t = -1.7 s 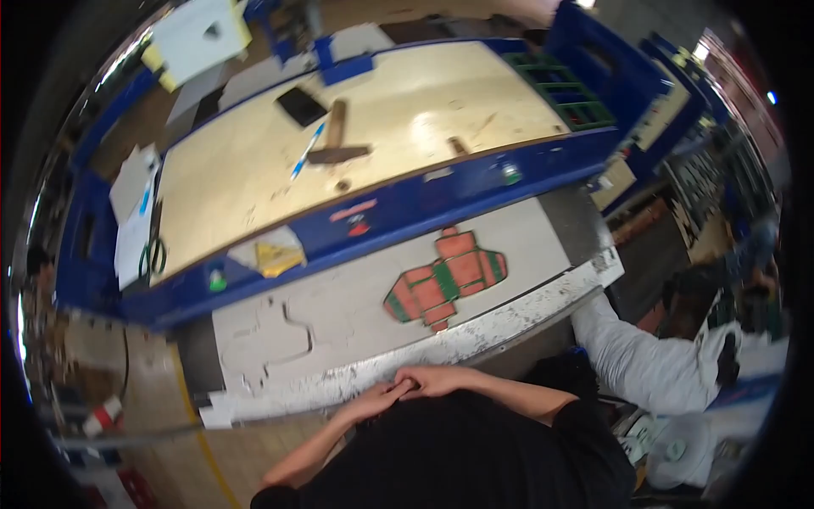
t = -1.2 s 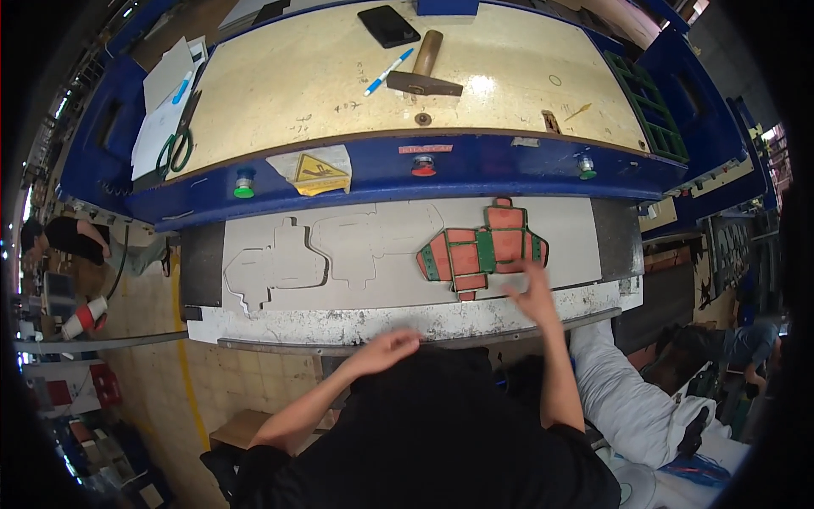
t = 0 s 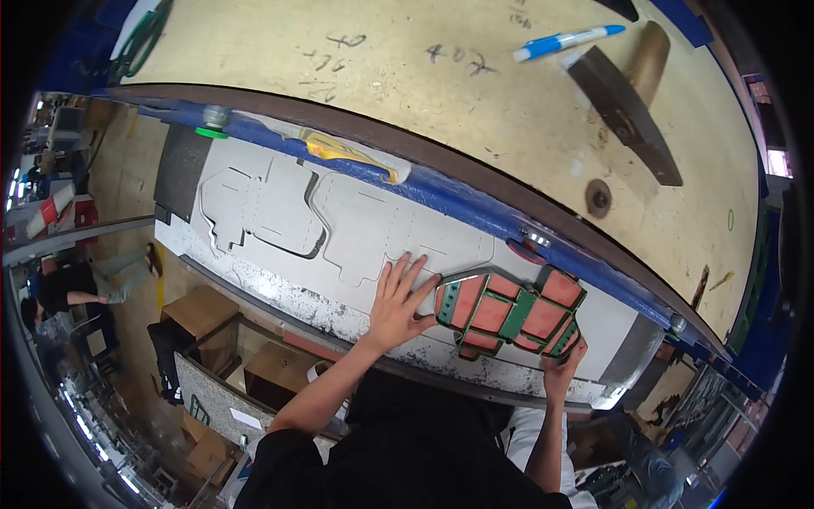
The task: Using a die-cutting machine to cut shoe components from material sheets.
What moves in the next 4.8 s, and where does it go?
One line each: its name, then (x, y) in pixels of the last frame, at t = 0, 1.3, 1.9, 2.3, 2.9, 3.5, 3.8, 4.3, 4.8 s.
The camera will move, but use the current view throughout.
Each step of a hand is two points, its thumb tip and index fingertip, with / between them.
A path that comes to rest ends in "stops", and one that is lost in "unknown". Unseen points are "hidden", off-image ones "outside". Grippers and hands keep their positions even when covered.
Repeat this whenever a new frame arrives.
green cutting die with red foam pads: (514, 313) (514, 302) (515, 312) (514, 317) (522, 316) (523, 338) stops
sliding press table with worn white edge: (362, 328) (362, 328) (362, 328) (362, 328) (362, 328) (445, 330) (457, 294) (463, 284) (460, 279)
left hand: (437, 318)/(437, 276) (437, 304)/(433, 264) (445, 316)/(444, 273) (444, 316)/(440, 275) (445, 300)/(439, 253) (435, 336)/(428, 333) (463, 302)/(452, 304) (473, 309)/(468, 295) (477, 301)/(469, 281)
right hand: (544, 352)/(571, 330) (538, 331)/(575, 316) (549, 350)/(575, 329) (547, 347)/(576, 328) (547, 329)/(578, 311) (617, 333)/(623, 321) (651, 327)/(638, 324) (535, 336)/(557, 325) (542, 340)/(561, 322)

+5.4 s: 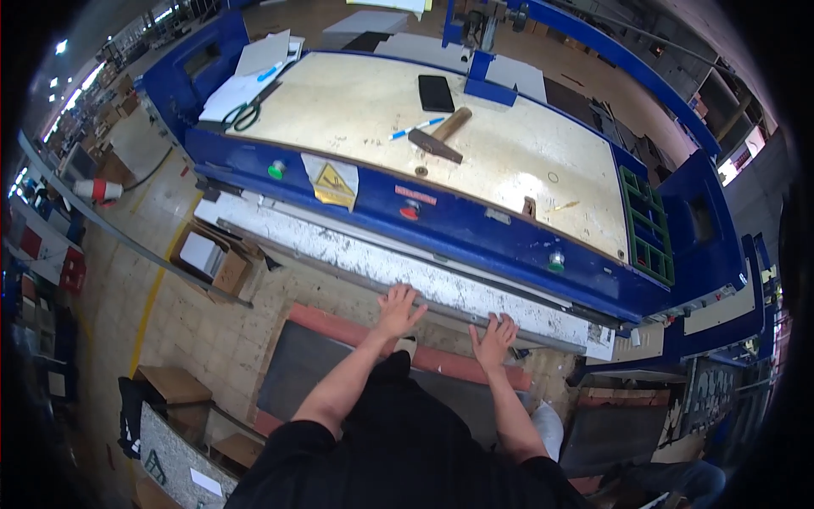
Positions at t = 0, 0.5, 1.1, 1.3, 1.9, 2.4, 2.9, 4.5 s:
sliding press table with worn white edge: (401, 275) (400, 270) (408, 272) (392, 265) (399, 264) (403, 273) (382, 303) (299, 299)
left hand: (424, 308)/(417, 292) (424, 305)/(416, 291) (423, 300)/(415, 285) (422, 299)/(414, 284) (427, 297)/(419, 283) (422, 305)/(415, 293) (400, 301)/(404, 302) (165, 120)/(161, 122)
right hand: (473, 326)/(493, 313) (469, 327)/(491, 312) (547, 268)/(533, 289) (505, 319)/(496, 340) (484, 324)/(495, 307) (482, 335)/(491, 317) (467, 368)/(477, 358) (350, 298)/(355, 304)

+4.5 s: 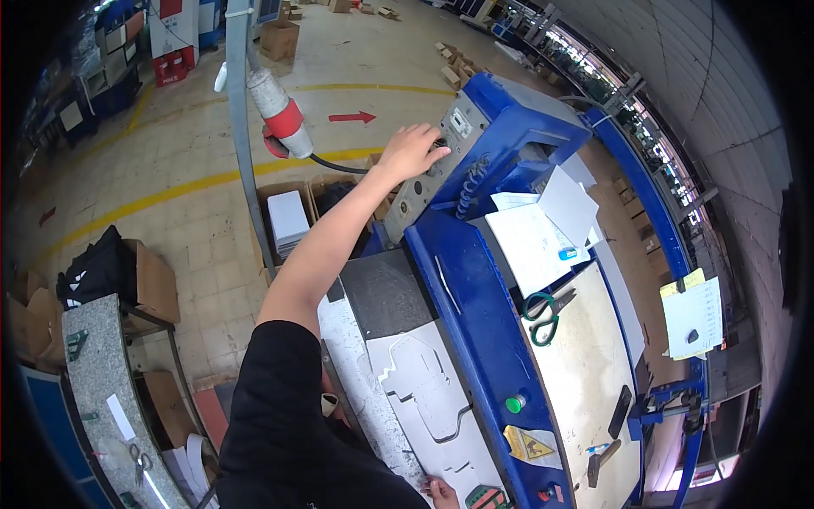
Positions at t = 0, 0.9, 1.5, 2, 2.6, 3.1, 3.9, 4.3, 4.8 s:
left hand: (448, 151)/(437, 139) (453, 116)/(449, 116) (425, 208)/(424, 207) (396, 335)/(396, 333) (439, 148)/(435, 139) (564, 240)/(551, 235) (636, 438)/(630, 431) (693, 380)/(694, 376) (694, 363)/(694, 362)
right hand: (435, 482)/(426, 479) (415, 490)/(411, 487) (447, 450)/(449, 447) (429, 438)/(432, 433) (386, 493)/(393, 499) (389, 485)/(385, 488) outside outside outside

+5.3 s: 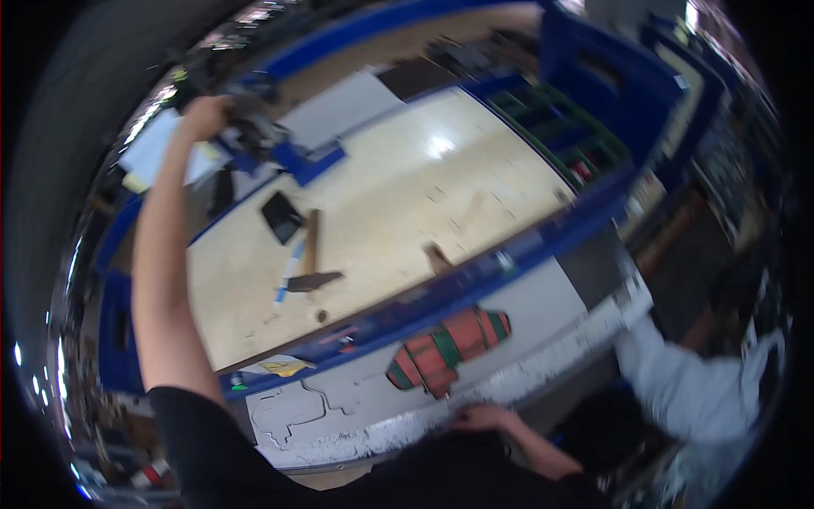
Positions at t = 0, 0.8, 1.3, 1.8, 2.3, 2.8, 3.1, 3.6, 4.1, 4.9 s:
sliding press table with worn white edge: (452, 411) (452, 411) (433, 399) (389, 377) (300, 404) (300, 404) (300, 404) (365, 383) (398, 371) (413, 430)
left hand: (223, 113)/(229, 107) (193, 133)/(187, 127) (381, 432)/(377, 433) (366, 395)/(364, 396) (309, 392)/(314, 395) (179, 412)/(182, 412) (336, 420)/(333, 417) (404, 388)/(392, 377) (403, 391)/(390, 382) (448, 397)/(457, 392)
right hand: (448, 428)/(457, 425) (487, 387)/(498, 393) (537, 248)/(530, 256) (531, 250)/(529, 253) (550, 234)/(546, 227) (547, 242)/(545, 234) (508, 280)/(511, 290) (468, 355)/(475, 339) (469, 362)/(470, 344) (457, 380)/(455, 367)

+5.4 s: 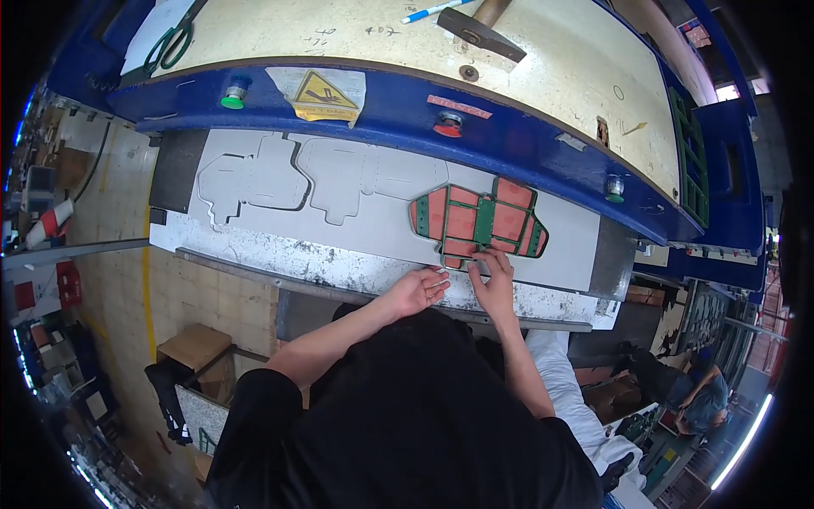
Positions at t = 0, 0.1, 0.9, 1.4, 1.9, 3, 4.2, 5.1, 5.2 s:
sliding press table with worn white edge: (382, 276) (382, 276) (382, 276) (382, 276) (382, 276) (382, 276) (450, 231) (372, 168) (377, 171)
left hand: (435, 274)/(439, 270) (431, 271)/(439, 270) (255, 66)/(262, 77) unknown

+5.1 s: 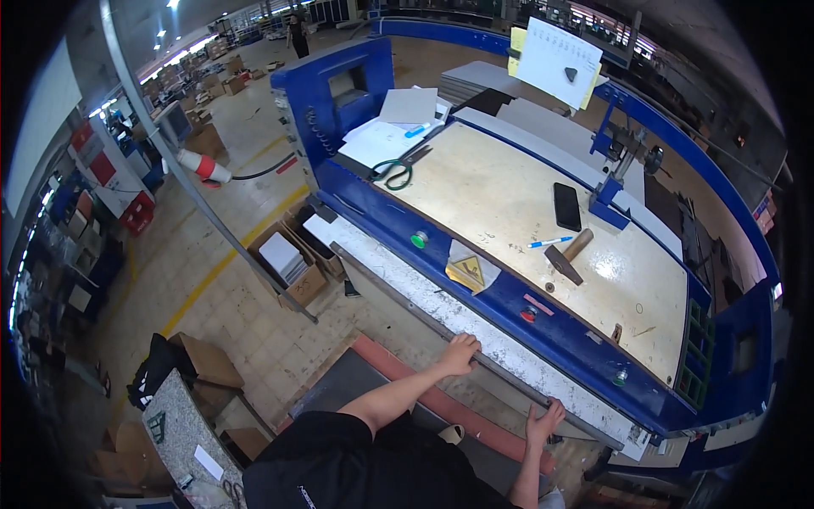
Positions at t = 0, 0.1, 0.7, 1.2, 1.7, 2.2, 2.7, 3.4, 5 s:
green cutting die with red foam pads: (538, 368) (538, 368) (538, 368) (538, 368) (529, 365) (544, 366) (599, 426) (569, 434) (593, 419)
sliding press table with worn white edge: (464, 321) (466, 324) (488, 345) (461, 393) (442, 421) stops
right hand: (535, 405)/(549, 398) (537, 406)/(551, 396) (533, 407)/(543, 396) (502, 416)/(511, 405) (483, 393)/(502, 355) (515, 400)/(529, 358) (605, 431)/(625, 413) (565, 454)/(553, 468) (569, 446)/(574, 445)

